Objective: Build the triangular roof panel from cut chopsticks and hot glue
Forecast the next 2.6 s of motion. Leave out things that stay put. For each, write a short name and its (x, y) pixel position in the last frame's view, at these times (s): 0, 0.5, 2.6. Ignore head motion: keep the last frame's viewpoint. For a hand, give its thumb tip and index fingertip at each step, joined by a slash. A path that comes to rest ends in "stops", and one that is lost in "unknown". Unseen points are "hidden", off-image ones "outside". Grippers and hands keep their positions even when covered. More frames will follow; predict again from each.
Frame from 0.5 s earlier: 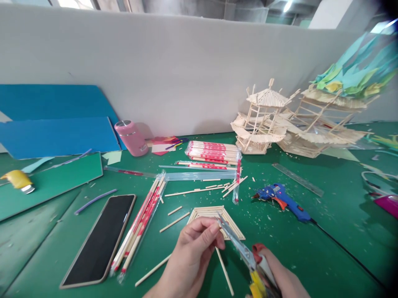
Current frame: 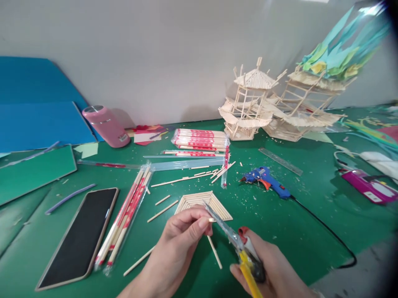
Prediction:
scissors with yellow and red handles: (241, 247) (233, 229) (266, 226)
tiny cut chopstick piece: (211, 220) (241, 216) (285, 234)
left hand: (208, 218)/(211, 224) (238, 215)/(243, 218) (276, 237)/(280, 236)
right hand: (240, 267)/(238, 250) (249, 252)/(244, 220) (267, 235)/(267, 218)

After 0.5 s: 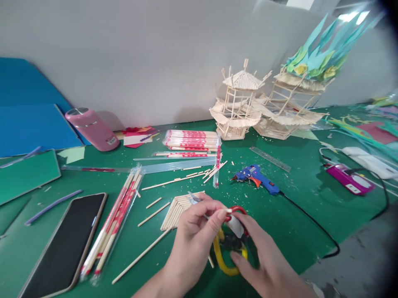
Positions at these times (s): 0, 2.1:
scissors with yellow and red handles: (224, 228) (256, 223)
tiny cut chopstick piece: (228, 215) (266, 230)
left hand: (226, 214)/(230, 217) (257, 233)/(262, 232)
right hand: (239, 250)/(234, 218) (257, 233)/(257, 215)

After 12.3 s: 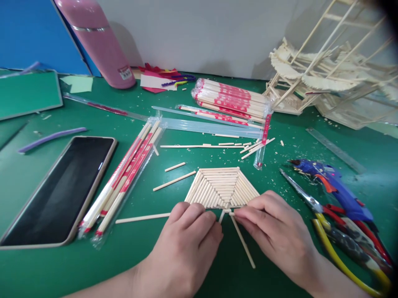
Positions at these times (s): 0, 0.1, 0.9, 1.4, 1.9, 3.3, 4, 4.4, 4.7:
left hand: (219, 231)/(222, 233) (219, 232)/(222, 233) (219, 235)/(220, 231) (223, 239)/(230, 222) (220, 237)/(230, 220) (219, 235)/(229, 220) (220, 238)/(230, 220) (199, 212)/(204, 206) (189, 214)/(186, 210)
right hand: (243, 219)/(235, 216) (243, 217)/(234, 215) (239, 219)/(234, 221) (241, 218)/(234, 217) (239, 217)/(233, 219) (243, 223)/(232, 219) (244, 224)/(234, 219) (267, 221)/(264, 222) (243, 241)/(248, 238)

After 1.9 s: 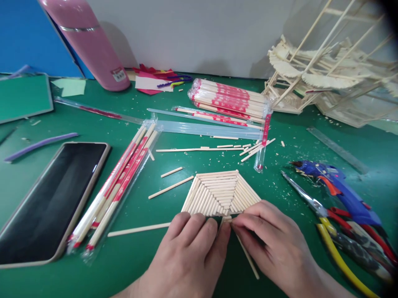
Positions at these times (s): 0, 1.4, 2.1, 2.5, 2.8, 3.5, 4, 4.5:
chopstick roof panel with ribs: (222, 195) (223, 196) (223, 195) (227, 198) (223, 196) (217, 205) (222, 208) (226, 203)
tiny cut chopstick piece: (227, 219) (227, 219) (227, 219) (228, 221) (228, 221) (237, 214) (243, 219) (243, 218)
long bare chopstick: (142, 229) (142, 229) (142, 229) (142, 229) (150, 229) (145, 236) (147, 240) (188, 252)
left hand: (220, 249)/(231, 228) (219, 246)/(230, 228) (220, 249)/(230, 229) (197, 222)/(203, 215) (187, 224)/(184, 220) (166, 237)/(167, 239) (169, 246)/(171, 243) (217, 257)/(233, 256)
right hand: (240, 225)/(234, 227) (245, 232)/(232, 227) (246, 233)/(234, 228) (270, 230)/(267, 231) (245, 251)/(250, 248) (268, 222)/(264, 228) (288, 230)/(278, 224) (317, 214)/(308, 205)

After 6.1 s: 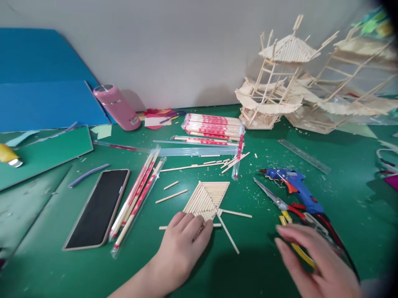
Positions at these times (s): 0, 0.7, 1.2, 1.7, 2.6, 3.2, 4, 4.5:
chopstick roof panel with ribs: (208, 204) (209, 200) (210, 198) stops
long bare chopstick: (190, 226) (189, 212) (190, 210) (189, 210) (191, 208) stops
left hand: (205, 231)/(212, 224) (207, 218)/(211, 217) (208, 218)/(211, 216) (208, 215)/(212, 211) stops
right hand: (284, 244)/(280, 231) (230, 230)/(226, 223) (229, 227)/(224, 221) (236, 231)/(230, 224) stops

